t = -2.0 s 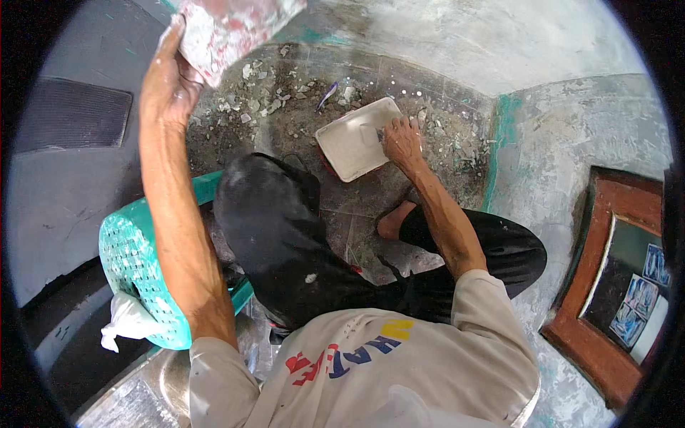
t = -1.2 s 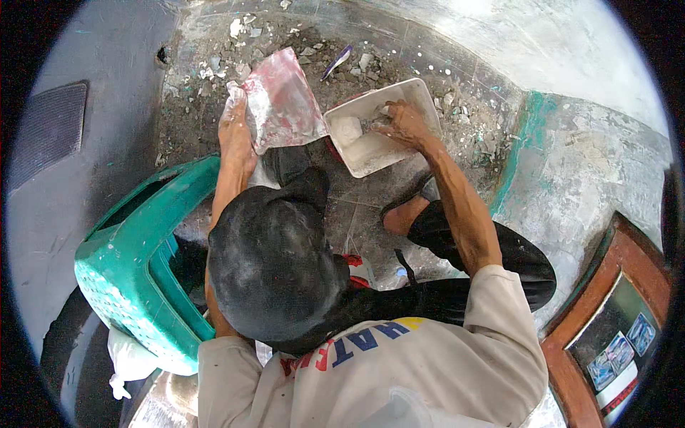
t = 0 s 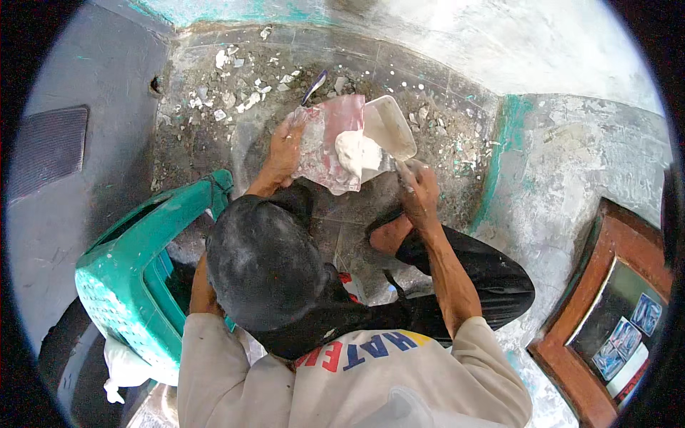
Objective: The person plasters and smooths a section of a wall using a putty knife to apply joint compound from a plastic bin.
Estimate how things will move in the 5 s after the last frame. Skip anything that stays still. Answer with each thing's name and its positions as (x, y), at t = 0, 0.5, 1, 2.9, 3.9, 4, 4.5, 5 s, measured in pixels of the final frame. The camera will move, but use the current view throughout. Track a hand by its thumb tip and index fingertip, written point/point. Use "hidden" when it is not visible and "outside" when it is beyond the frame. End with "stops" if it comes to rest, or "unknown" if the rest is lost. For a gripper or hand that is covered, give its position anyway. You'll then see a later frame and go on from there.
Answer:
wide red plastic spreader with plaster stains: (330, 142) (328, 151) (322, 142) (284, 117) (289, 131) (303, 138) (340, 156) (329, 153)
metal putty knife with dark handle: (385, 159) (375, 151) (413, 135) (368, 139) (375, 159) (384, 155) (383, 147) (386, 143)
left hand: (303, 122)/(303, 113) (306, 122)/(308, 115) (293, 119)/(294, 112) (245, 114)/(252, 108) (255, 125)/(255, 116) (269, 127)/(266, 116) (319, 131)/(317, 123) (312, 132)/(309, 123)
right hand: (402, 183)/(399, 164) (394, 161)/(389, 151) (423, 157)/(423, 145) (380, 141)/(381, 134) (393, 158)/(391, 142) (402, 158)/(401, 143) (400, 170)/(404, 161) (412, 158)/(412, 143)

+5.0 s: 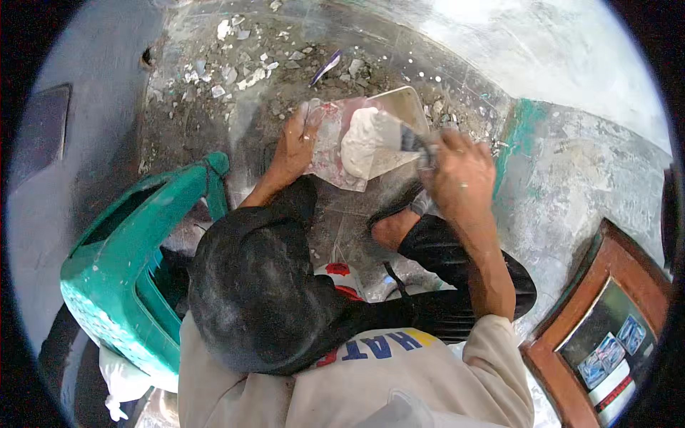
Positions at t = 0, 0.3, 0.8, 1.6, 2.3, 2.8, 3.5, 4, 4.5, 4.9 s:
wide red plastic spreader with plaster stains: (338, 141) (336, 133) (332, 131) (360, 122) (375, 128) (380, 33) (365, 28) (370, 21) (370, 0) outside
left hand: (321, 117)/(316, 106) (306, 111)/(302, 102) (295, 131)/(290, 113) (310, 124)/(314, 113) (315, 137)/(320, 124) (380, 294)/(445, 233) (354, 253)/(361, 191) (356, 259)/(361, 193) (351, 256)/(348, 195) (356, 249)/(357, 194)
right hand: (434, 158)/(436, 142) (427, 161)/(428, 147) (407, 165)/(411, 145) (365, 155)/(356, 142) (377, 151)/(372, 133) (384, 51)/(385, 38) (364, 35)/(362, 28) (368, 24)/(368, 16) outside outside

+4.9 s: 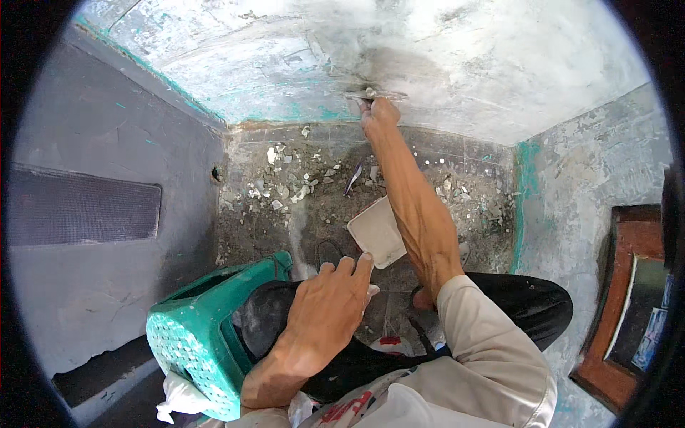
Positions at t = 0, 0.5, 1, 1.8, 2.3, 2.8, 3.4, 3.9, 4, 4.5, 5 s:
wide red plastic spreader with plaster stains: (375, 95) (356, 46) (388, 28) (369, 136) (361, 111) (356, 33) (399, 138) (370, 137) (396, 120) (391, 63) (403, 103)
left hand: (370, 292)/(365, 258) (375, 283)/(362, 259) (366, 277)/(355, 259) (366, 290)/(358, 254) (367, 287)/(356, 254) (380, 272)/(366, 254) (377, 283)/(364, 256) (373, 292)/(362, 258) (384, 291)/(375, 255) (378, 290)/(368, 261) (374, 292)/(363, 263)
right hand: (372, 92)/(377, 89) (359, 37)/(363, 35) (410, 45)/(393, 36) (368, 139)/(367, 132) (358, 111)/(358, 103) (371, 59)/(366, 54) (403, 142)/(398, 130) (379, 132)/(377, 126) (395, 118)/(395, 113) (401, 62)/(394, 55) (414, 118)/(406, 106)

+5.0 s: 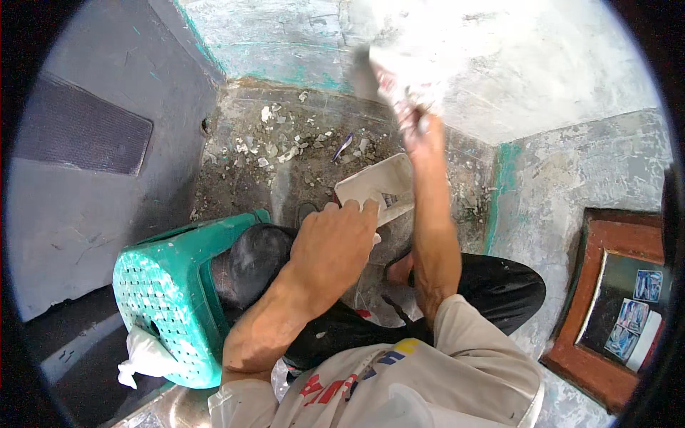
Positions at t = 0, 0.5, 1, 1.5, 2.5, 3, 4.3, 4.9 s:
wide red plastic spreader with plaster stains: (407, 81) (372, 114) (380, 93) (393, 35) (401, 116) (428, 77) (394, 107) (453, 34)
left hand: (370, 239)/(361, 209) (367, 249)/(364, 212) (372, 246)/(366, 211) (372, 233)/(359, 210) (376, 241)/(366, 209) (384, 244)/(375, 214) (374, 247)/(367, 214) (379, 240)/(367, 214)
right hand: (415, 96)/(409, 84) (369, 118)/(369, 111) (381, 95)/(384, 84) (406, 43)/(406, 37) (394, 120)/(395, 114) (436, 80)/(432, 75) (398, 107)/(400, 103) (469, 48)/(464, 42)

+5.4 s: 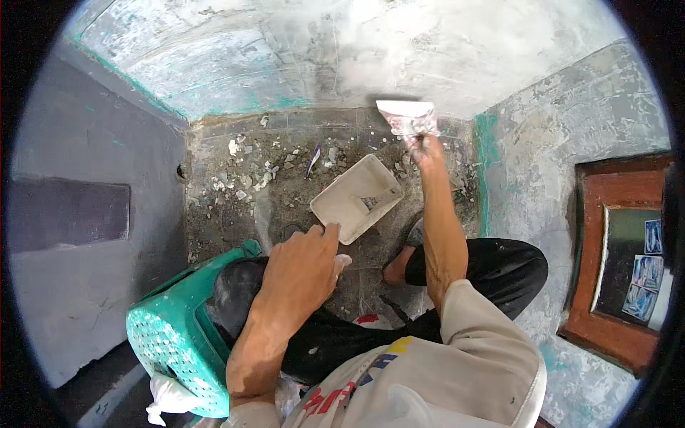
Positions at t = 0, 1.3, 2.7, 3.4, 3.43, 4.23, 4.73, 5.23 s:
wide red plastic spreader with plaster stains: (408, 117) (443, 44) (386, 105) (435, 69) (442, 68) (347, 41) (328, 26) outside
left hand: (347, 262)/(332, 235) (350, 263)/(336, 232) (351, 265)/(336, 234) (351, 262)/(333, 233) (352, 261)/(333, 233) (317, 255)/(293, 226) (323, 259)/(300, 227) (323, 261)/(300, 229)
right hand: (421, 127)/(420, 114) (452, 67)/(446, 54) (394, 110)/(392, 101) (434, 81)/(432, 77) (438, 82)/(435, 79) (349, 73)/(350, 68) (310, 59)/(322, 40) (416, 26)/(428, 20)

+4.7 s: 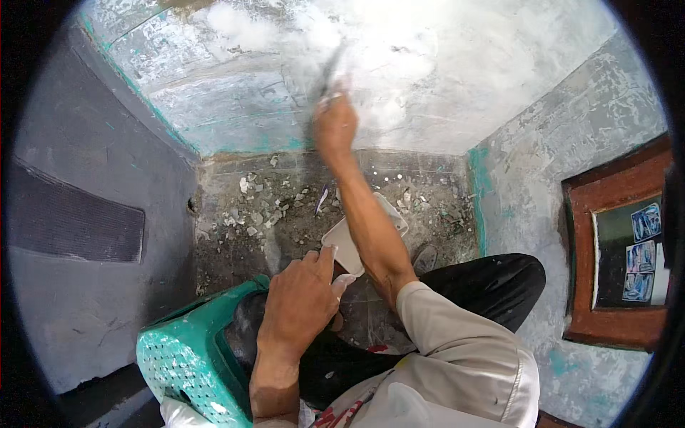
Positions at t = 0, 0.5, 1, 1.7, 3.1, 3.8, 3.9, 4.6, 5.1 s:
wide red plastic spreader with plaster stains: (338, 75) (435, 48) (320, 143) (329, 159) (298, 99) (299, 100) (289, 85) (430, 103) (395, 128)
left hand: (346, 281)/(323, 254) (346, 282)/(324, 256) (353, 284)/(332, 257) (353, 287)/(333, 256) (355, 286)/(338, 260) (367, 289)/(352, 261) (370, 288)/(354, 260) (375, 285)/(355, 255) (367, 283)/(347, 252)
right hand: (323, 105)/(333, 88) (414, 76)/(424, 69) (336, 162)/(333, 153) (331, 159)/(330, 154) (324, 123)/(305, 114) (326, 132)/(302, 118) (315, 119)/(291, 107) (440, 131)/(431, 104) (398, 150)/(392, 128)

